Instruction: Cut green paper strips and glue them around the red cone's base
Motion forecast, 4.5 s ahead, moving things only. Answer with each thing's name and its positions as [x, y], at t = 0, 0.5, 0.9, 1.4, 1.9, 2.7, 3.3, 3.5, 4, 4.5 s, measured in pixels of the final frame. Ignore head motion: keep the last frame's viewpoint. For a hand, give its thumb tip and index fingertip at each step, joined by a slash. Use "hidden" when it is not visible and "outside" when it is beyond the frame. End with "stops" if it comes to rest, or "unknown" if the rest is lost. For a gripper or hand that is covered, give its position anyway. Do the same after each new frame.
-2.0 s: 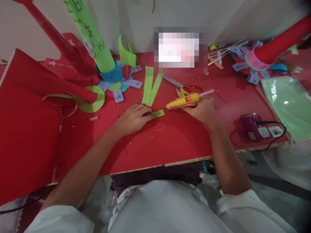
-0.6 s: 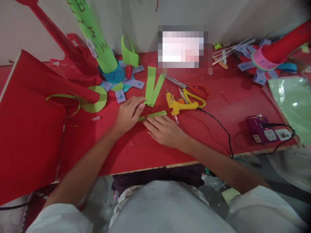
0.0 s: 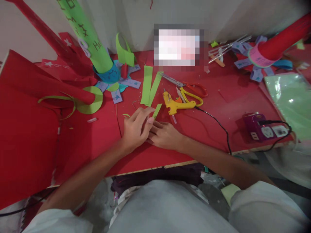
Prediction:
green paper strip: [156, 113] [153, 120] [151, 125] [154, 116] [153, 116] [152, 120] [151, 123] stops
left hand: [151, 117]/[156, 111] [129, 105]/[139, 102] [147, 125]/[150, 124] [141, 127]/[149, 126] [142, 127]/[148, 126] [142, 127]/[147, 126] [141, 127]/[147, 125] [141, 127]/[148, 126] [140, 127]/[148, 125] [138, 128]/[148, 126]
right hand: [145, 135]/[144, 132] [149, 133]/[148, 135] [152, 132]/[148, 134] [154, 122]/[154, 105] [161, 120]/[149, 122] [160, 125]/[150, 126] [158, 124]/[151, 126] stops

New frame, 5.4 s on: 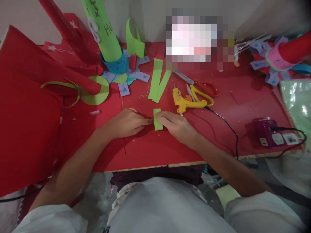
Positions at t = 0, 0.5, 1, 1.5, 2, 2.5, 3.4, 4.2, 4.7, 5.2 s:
left hand: [143, 124]/[154, 123] [142, 122]/[152, 123] [147, 125]/[157, 126] [146, 129]/[158, 130] [151, 136]/[155, 135] [165, 150]/[161, 135] [160, 147]/[160, 136] [119, 107]/[119, 108] [154, 112]/[155, 115] [158, 108]/[157, 110]

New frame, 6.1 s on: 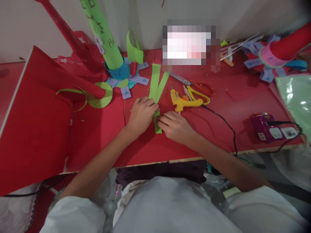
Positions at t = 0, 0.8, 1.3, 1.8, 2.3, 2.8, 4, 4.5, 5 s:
green paper strip: [157, 122] [156, 121] [156, 121] [156, 114] [159, 120] [154, 103] [162, 114] [162, 114] [152, 105]
left hand: [156, 109]/[155, 112] [147, 103]/[148, 104] [149, 102]/[147, 103] [164, 132]/[166, 127] [149, 110]/[158, 109] [139, 94]/[141, 94] [166, 116]/[156, 120] [165, 115]/[155, 120] [154, 101]/[145, 112]
right hand: [161, 124]/[158, 125] [158, 122]/[158, 126] [159, 121]/[157, 125] [181, 102]/[172, 110] [166, 108]/[158, 103] [168, 109]/[160, 111] [163, 106]/[166, 108] [168, 102]/[167, 104] [173, 98]/[168, 101]

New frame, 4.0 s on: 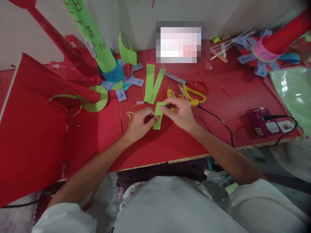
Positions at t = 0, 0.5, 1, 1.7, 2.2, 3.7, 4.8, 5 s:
yellow hot glue gun: [173, 96] [173, 96] [173, 96] [173, 96] [177, 104] [180, 95] stops
green paper strip: [158, 115] [158, 115] [148, 107] [124, 98] stops
green paper strip: [149, 83] [149, 83] [149, 83] [149, 83] [151, 83] [164, 123] stops
left hand: [162, 117]/[152, 122] [161, 116]/[151, 121] [149, 103]/[141, 114] [149, 108]/[153, 96] [145, 103]/[152, 100] [164, 130]/[164, 123] [162, 125]/[166, 119] [162, 125]/[166, 119]
right hand: [158, 107]/[162, 109] [163, 103]/[162, 105] [167, 98]/[163, 102] [178, 94]/[170, 94] [185, 108]/[176, 100] [173, 98]/[180, 92] [184, 99]/[184, 92] [185, 98]/[185, 92]

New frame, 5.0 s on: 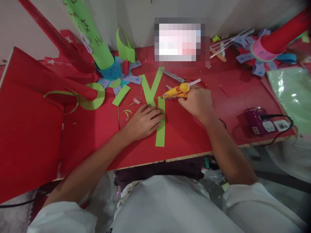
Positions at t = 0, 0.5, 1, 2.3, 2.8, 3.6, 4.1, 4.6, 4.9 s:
yellow hot glue gun: [178, 91] [179, 91] [180, 90] hidden [172, 101] [172, 101] [205, 80] [210, 83] [214, 85]
left hand: [160, 123]/[164, 117] [160, 123]/[165, 118] [160, 123]/[165, 117] [155, 118]/[162, 114] [155, 118]/[161, 115] [156, 120]/[163, 119] stops

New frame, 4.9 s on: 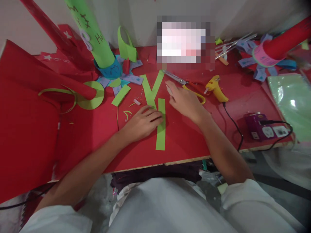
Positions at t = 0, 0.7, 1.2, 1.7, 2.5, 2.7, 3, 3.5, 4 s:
green paper strip: [161, 125] [162, 117] [161, 125] [163, 114] [159, 112] [155, 111] [162, 109] stops
pale pointed stick: [170, 90] [169, 94] [166, 98] [167, 97] [170, 94] [167, 92] [167, 92] [167, 92] hidden
left hand: [156, 122]/[163, 121] [167, 141]/[170, 132] [162, 132]/[169, 131] [163, 132]/[172, 128] [151, 111]/[153, 104] [150, 111]/[151, 103] [155, 117]/[163, 115] [157, 119]/[162, 120] [161, 122]/[163, 123]
right hand: [169, 95]/[165, 84] [163, 98]/[162, 98] [161, 101]/[164, 105] [161, 102]/[164, 105] [166, 96]/[164, 94] [159, 103]/[159, 110] [157, 103]/[162, 100] [165, 95]/[171, 91] [163, 96]/[165, 93]

